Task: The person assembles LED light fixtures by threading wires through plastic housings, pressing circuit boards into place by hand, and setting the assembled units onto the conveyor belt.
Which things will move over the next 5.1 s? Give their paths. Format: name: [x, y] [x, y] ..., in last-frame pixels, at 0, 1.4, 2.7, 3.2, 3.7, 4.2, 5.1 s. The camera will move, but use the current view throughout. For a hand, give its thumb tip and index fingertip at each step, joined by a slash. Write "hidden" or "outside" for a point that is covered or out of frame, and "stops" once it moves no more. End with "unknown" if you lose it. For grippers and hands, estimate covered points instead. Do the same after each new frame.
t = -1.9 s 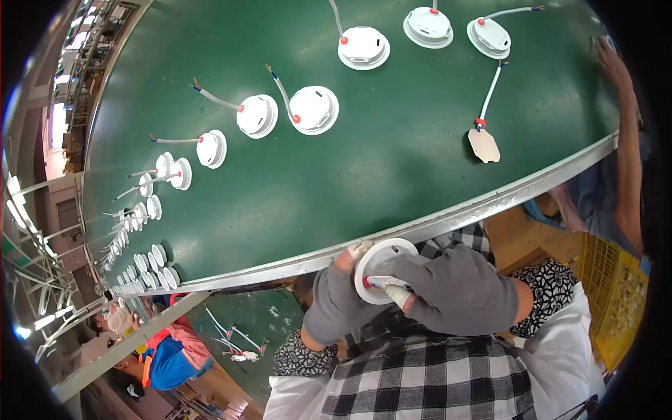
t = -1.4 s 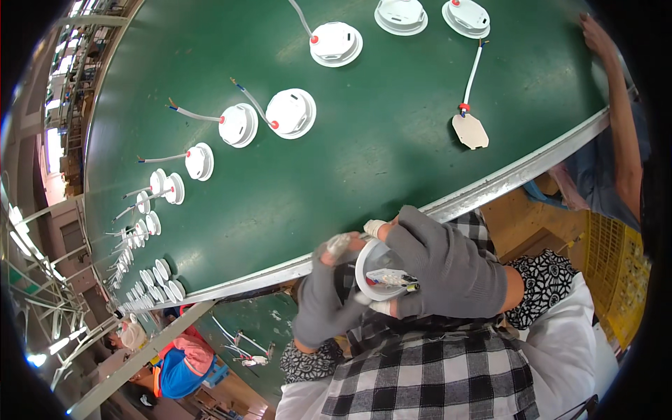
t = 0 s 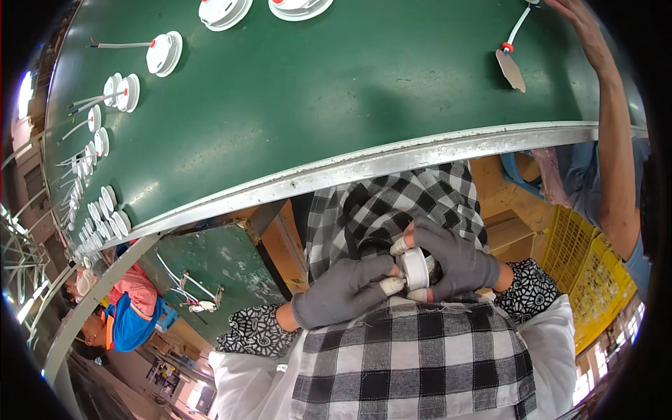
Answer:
white round plastic housing: [415, 269] [390, 276] [385, 272] [384, 266] [363, 245] [369, 249] [375, 229]
LED circuit board with wire: hidden [390, 279] [385, 271] [381, 266] [362, 242] [367, 244] [373, 227]
left hand: [395, 288]/[398, 279] [388, 323]/[391, 235] [383, 267]/[394, 238] [395, 309]/[397, 231] [385, 293]/[365, 206] [386, 289]/[361, 207] [396, 277]/[373, 182]
right hand: [413, 297]/[398, 246] [427, 299]/[414, 290] [407, 276]/[396, 231] [390, 261]/[371, 240] [388, 270]/[368, 224] [395, 265]/[375, 228] [409, 242]/[383, 217]

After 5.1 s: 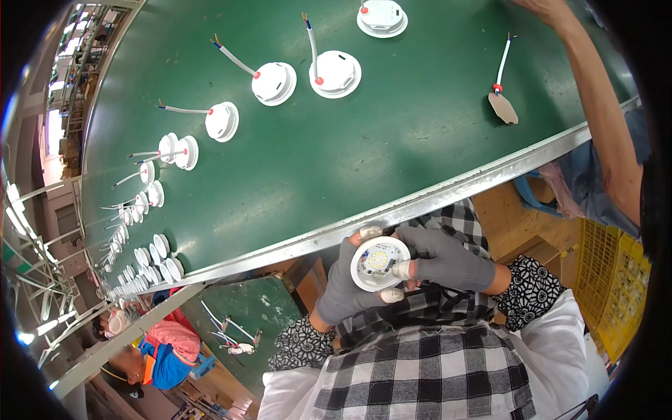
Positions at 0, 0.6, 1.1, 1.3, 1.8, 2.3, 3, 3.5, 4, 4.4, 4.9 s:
white round plastic housing: [380, 265] [434, 42] [439, 17] [439, 17] [439, 17] [439, 17] [439, 17] [439, 17] [439, 17] [439, 17] hidden
LED circuit board with wire: [503, 108] [505, 110] [488, 174] [449, 199] [422, 231] [419, 201] [416, 153] [398, 150] [445, 174] [415, 175] [471, 207]
white round plastic housing: [174, 269] [174, 269] [174, 269] [174, 269] [174, 269] [174, 269] [188, 262] [257, 223] [406, 194] [419, 237] [354, 230]
left hand: [399, 299]/[377, 230] [443, 63]/[447, 34] [447, 215]/[451, 205] [404, 232]/[409, 211] [406, 271]/[408, 253] [347, 281]/[344, 253] [176, 258]/[172, 252] [241, 230]/[237, 236] [402, 223]/[394, 209] [425, 275]/[403, 208] [381, 254]/[324, 210]
right hand: [404, 270]/[386, 255] [496, 129]/[506, 95] [495, 169]/[475, 178] [448, 194]/[444, 213] [418, 233]/[411, 245] [417, 193]/[426, 214] [418, 141]/[416, 152] [395, 149]/[389, 144] [421, 178]/[430, 165] [414, 184]/[406, 181] [469, 214]/[464, 215]

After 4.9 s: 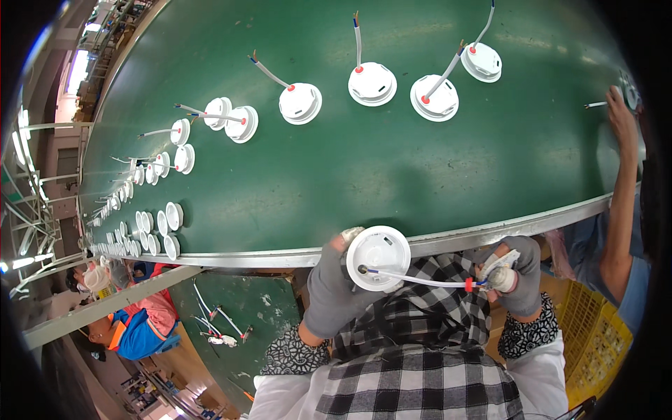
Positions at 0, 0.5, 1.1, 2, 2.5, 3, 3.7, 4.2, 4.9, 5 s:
LED circuit board with wire: [499, 269] [417, 280] [401, 279] [399, 301] hidden hidden [405, 324] [396, 327] [394, 315] [394, 315]
white round plastic housing: [378, 258] [394, 274] [392, 276] [393, 297] [415, 326] [419, 333] [402, 325] [395, 324] [391, 317] [391, 316]
left hand: [397, 285]/[355, 233] [401, 292]/[383, 249] [392, 282]/[382, 254] [370, 326]/[379, 304] [391, 343]/[394, 333] [399, 349]/[401, 344] [399, 359]/[407, 295] [395, 358]/[398, 290] [392, 325]/[399, 288] [391, 322]/[398, 288]
right hand: [494, 274]/[487, 271] [421, 294]/[411, 262] [383, 316]/[401, 231] [408, 332]/[412, 262] [414, 349]/[404, 308] [418, 353]/[407, 321] [431, 338]/[420, 325] [419, 342]/[419, 331] [417, 319]/[410, 311] [416, 315]/[410, 307]

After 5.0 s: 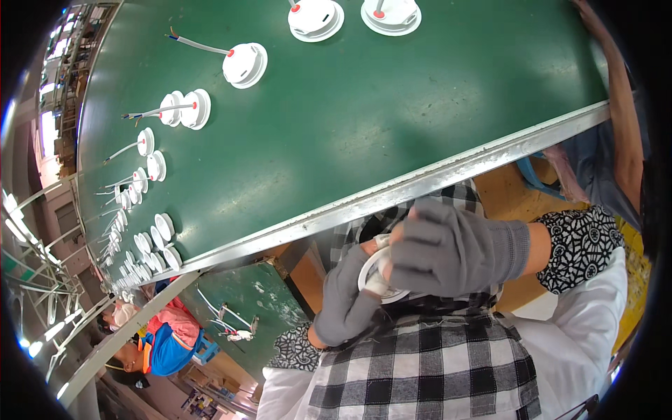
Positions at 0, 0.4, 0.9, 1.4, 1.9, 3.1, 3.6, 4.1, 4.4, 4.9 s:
left hand: [382, 281]/[383, 240] [376, 261]/[384, 232] [403, 315]/[390, 246] [407, 307]/[394, 243] [405, 314]/[393, 250] [404, 303]/[379, 242] [410, 295]/[379, 238] [400, 307]/[374, 243] [394, 318]/[388, 253] [390, 317]/[385, 249]
right hand: [409, 269]/[396, 261] [403, 264]/[395, 242] [385, 279]/[380, 265] [389, 275]/[376, 257] [390, 271]/[375, 253] [388, 275]/[380, 253] [383, 267]/[380, 249] [381, 276]/[362, 248] [384, 286]/[386, 270] [386, 274]/[383, 263]

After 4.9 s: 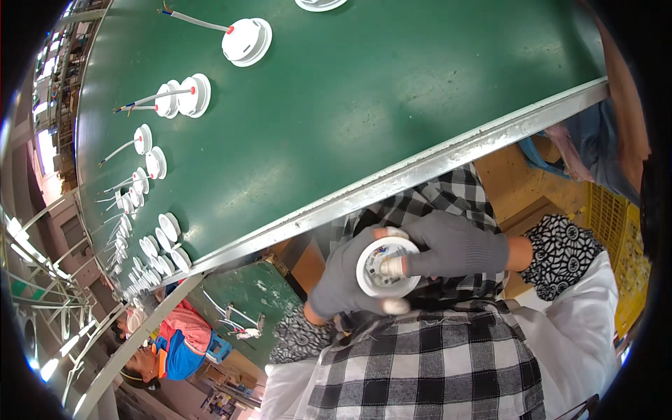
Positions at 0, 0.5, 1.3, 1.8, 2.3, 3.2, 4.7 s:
LED circuit board with wire: [386, 268] [398, 286] [401, 282] [381, 258] [384, 261] hidden hidden
white round plastic housing: [388, 268] [400, 287] [402, 284] [381, 263] [385, 266] outside outside
white round plastic housing: [169, 227] [169, 227] [169, 227] [169, 227] [169, 227] [178, 215] [263, 171]
left hand: [402, 306]/[392, 233] [406, 325]/[407, 254] [408, 328]/[414, 253] [421, 290]/[383, 232] [413, 285]/[371, 227] [198, 216]/[163, 202] [304, 289]/[296, 278]
right hand: [395, 260]/[390, 249] [407, 278]/[411, 273] [409, 279]/[416, 279] [401, 268]/[395, 256] [394, 267]/[378, 235] [508, 31]/outside [310, 243]/[313, 267]

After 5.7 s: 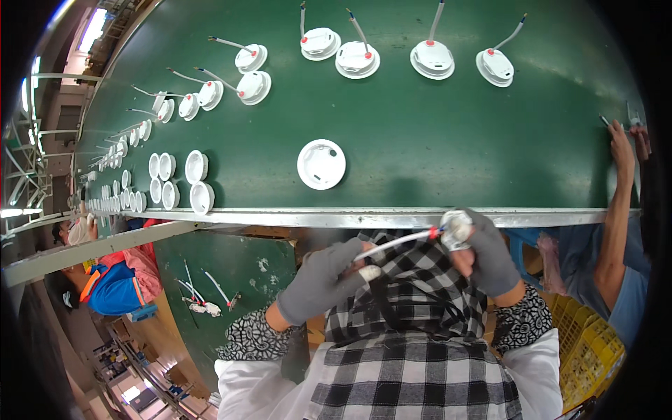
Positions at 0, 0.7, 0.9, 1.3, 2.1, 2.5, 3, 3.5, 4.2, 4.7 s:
white round plastic housing: [321, 165] [321, 165] [321, 165] [321, 165] [443, 201] [444, 232] [373, 219] [367, 223] [377, 233] [401, 244]
LED circuit board with wire: [455, 230] [464, 225] [468, 225] [479, 244] [490, 195] [482, 194] [511, 238] [463, 251] [385, 233] [405, 254]
left hand: [374, 277]/[372, 265] [360, 258]/[349, 241] [357, 266]/[354, 247] [353, 301]/[363, 283] [421, 231]/[424, 182] [451, 285]/[444, 203] [399, 229]/[358, 193] [382, 222]/[347, 200] [389, 234]/[365, 211] [367, 261]/[372, 231]
right hand: [456, 227]/[443, 242] [467, 220]/[461, 238] [472, 218]/[463, 231] [487, 238]/[476, 245] [479, 187]/[484, 175] [471, 198]/[478, 174] [505, 239]/[500, 235] [447, 261]/[449, 252] [391, 261]/[415, 210] [398, 277]/[424, 201]

